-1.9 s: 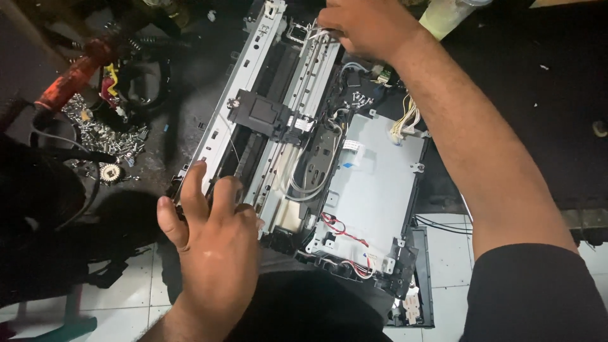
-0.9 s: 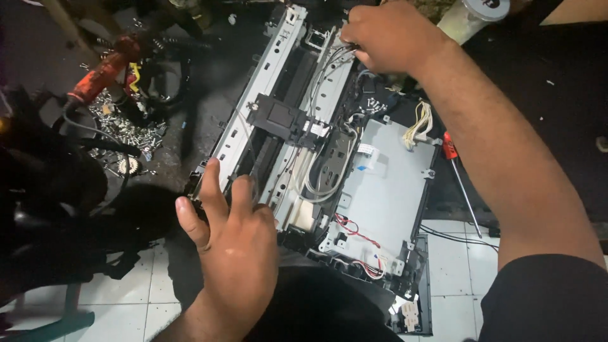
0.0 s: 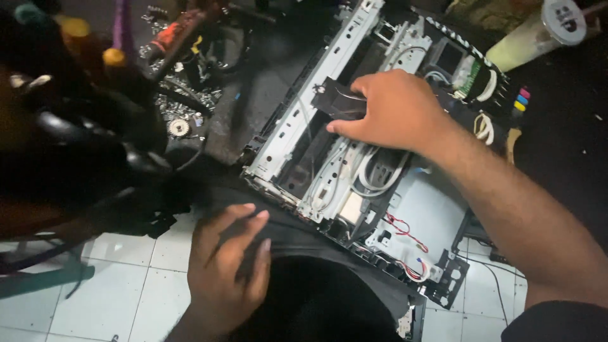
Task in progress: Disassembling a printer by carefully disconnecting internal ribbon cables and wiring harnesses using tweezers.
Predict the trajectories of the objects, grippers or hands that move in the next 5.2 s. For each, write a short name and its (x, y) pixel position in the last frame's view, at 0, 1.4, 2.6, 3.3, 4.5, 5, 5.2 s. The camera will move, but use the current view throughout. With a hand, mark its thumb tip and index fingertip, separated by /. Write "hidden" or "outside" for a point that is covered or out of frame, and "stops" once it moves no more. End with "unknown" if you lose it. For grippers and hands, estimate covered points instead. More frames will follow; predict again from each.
black printhead carriage: (342, 103) (310, 170) (305, 166) (299, 167) (300, 170) (307, 170) (306, 171)
metal tweezers: (352, 96) (388, 162) (335, 181) hidden hidden (335, 187) (331, 183)
left hand: (265, 238)/(262, 215) (279, 162)/(280, 134) (280, 167)/(283, 139) (269, 153)/(280, 143) (261, 154)/(272, 144) (269, 171)/(282, 158) (272, 173)/(282, 161)
right hand: (328, 130)/(356, 104) (367, 176)/(361, 144) (347, 176)/(343, 190) (345, 181)/(342, 209) (367, 199)/(350, 205) (346, 183)/(350, 189) (332, 187)/(335, 186)

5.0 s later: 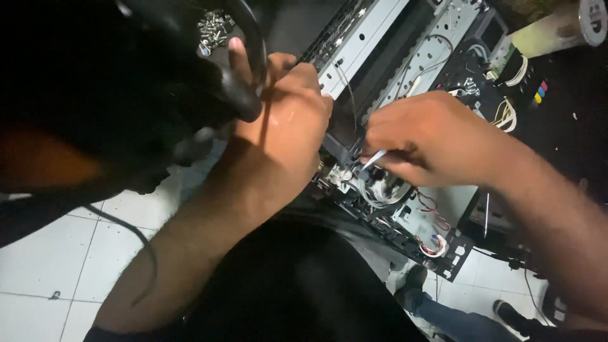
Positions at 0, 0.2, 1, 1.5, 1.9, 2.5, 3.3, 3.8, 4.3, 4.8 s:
black printhead carriage: (342, 136) (343, 137) (350, 138) (346, 142) (356, 133) (361, 136) (361, 129) stops
metal tweezers: (374, 159) (375, 155) (375, 153) (375, 152) (377, 153) (455, 189) (479, 202) (478, 205) (476, 224) (514, 270)
left hand: (297, 131)/(314, 117) (301, 134)/(315, 122) (246, 51)/(257, 53) (289, 105)/(298, 122) (262, 73)/(290, 89) (335, 158)/(339, 109) (456, 195)/(449, 204) (461, 195)/(444, 213) (452, 226)/(459, 214) (462, 241)/(434, 253)
right hand: (386, 156)/(393, 163) (374, 159)/(380, 158) (417, 152)/(401, 176) (365, 157)/(379, 157) (393, 147)/(399, 151) (453, 183)/(452, 186) (459, 202)/(477, 197) (452, 214)/(468, 195) (456, 240)/(472, 213) (505, 264)/(518, 232)

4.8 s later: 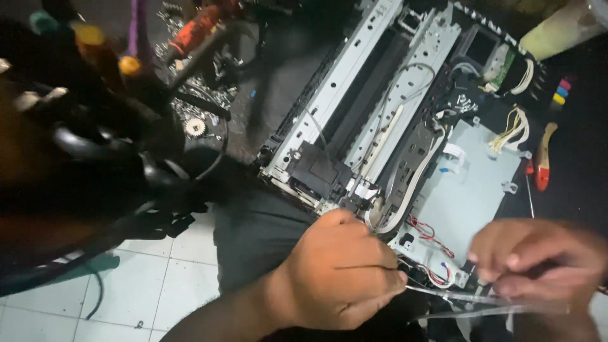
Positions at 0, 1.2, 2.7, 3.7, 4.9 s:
metal tweezers: (480, 304) (415, 259) (371, 201) (374, 206) (368, 177)
left hand: (408, 273)/(384, 286) (303, 190)/(323, 183) (292, 159)/(296, 143) (294, 169)/(296, 149) (265, 148)/(269, 154)
right hand: (489, 297)/(496, 261) (360, 245)/(366, 228) (346, 206)/(336, 205) (347, 201)/(340, 211) (340, 197)/(341, 202)

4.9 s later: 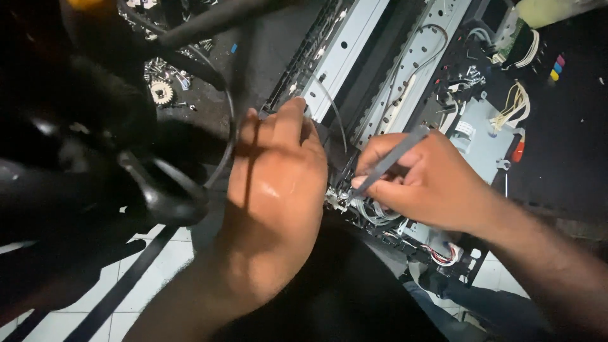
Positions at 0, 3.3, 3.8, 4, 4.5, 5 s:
black printhead carriage: (337, 157) (365, 165) (353, 167) (353, 167) (357, 167) (331, 155)
metal tweezers: (388, 162) (432, 181) (432, 188) (462, 190) (446, 217) (539, 206)
left hand: (270, 129)/(272, 136) (295, 156)/(319, 71) (306, 154)/(335, 122) (307, 153)/(346, 140) (247, 121)/(305, 55) (319, 152)/(356, 148)
right hand: (354, 185)/(356, 190) (393, 189)/(390, 187) (392, 200)/(392, 195) (407, 199)/(414, 194) (391, 216)/(402, 213) (535, 204)/(491, 207)

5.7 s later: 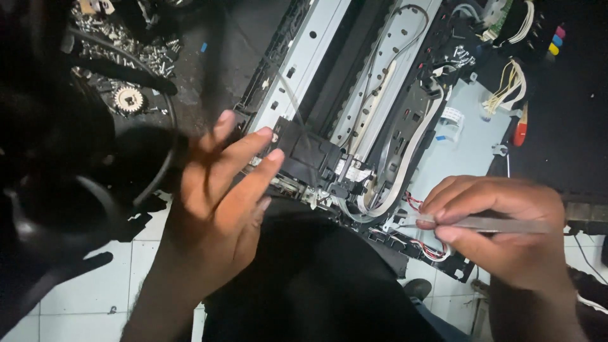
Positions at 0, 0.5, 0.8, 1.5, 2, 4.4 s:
black printhead carriage: (313, 156) (313, 156) (313, 156) (313, 156) (313, 156) (336, 166)
metal tweezers: (480, 224) (489, 220) (420, 228) (387, 189) (380, 197) (398, 181)
thin dark drive belt: (372, 76) (372, 76) (372, 76) (372, 76) (372, 76) (374, 88)
left hand: (252, 186)/(277, 161) (272, 231)/(278, 202) (331, 303)/(308, 204) (327, 286)/(310, 198) (323, 277)/(311, 195) (236, 116)/(239, 113)
right hand: (434, 232)/(437, 221) (440, 215)/(448, 208) (373, 223)/(381, 222) (347, 191)/(350, 198) (341, 199)/(345, 205) (367, 174)/(363, 178)

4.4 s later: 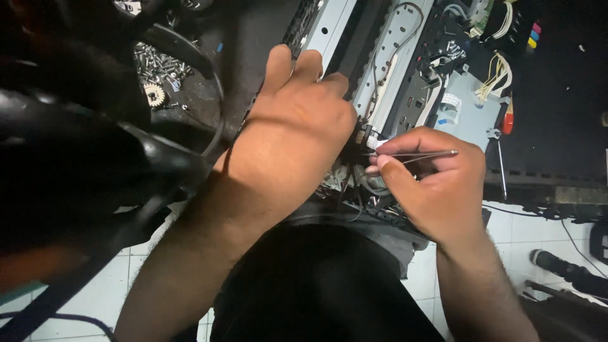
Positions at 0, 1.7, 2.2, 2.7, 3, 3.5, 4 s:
black printhead carriage: (357, 141) (336, 148) (338, 141) (345, 130) (344, 130) (340, 136) (336, 142)
metal tweezers: (410, 156) (380, 143) (402, 161) (391, 168) (379, 180) (387, 154) (381, 120)
thin dark drive belt: (378, 81) (371, 87) (375, 97) (380, 89) (374, 89) stops
left hand: (279, 88)/(281, 86) (260, 54)/(256, 77) (258, 46)/(264, 93) (225, 68)/(272, 28) (215, 81)/(267, 33) (219, 92)/(263, 35) (243, 86)/(269, 35)
right hand: (381, 152)/(378, 156) (361, 155)/(349, 167) (369, 167)/(361, 165) (358, 168)/(354, 162) (351, 169)/(350, 169) (354, 156)/(353, 168) (349, 138)/(346, 160)

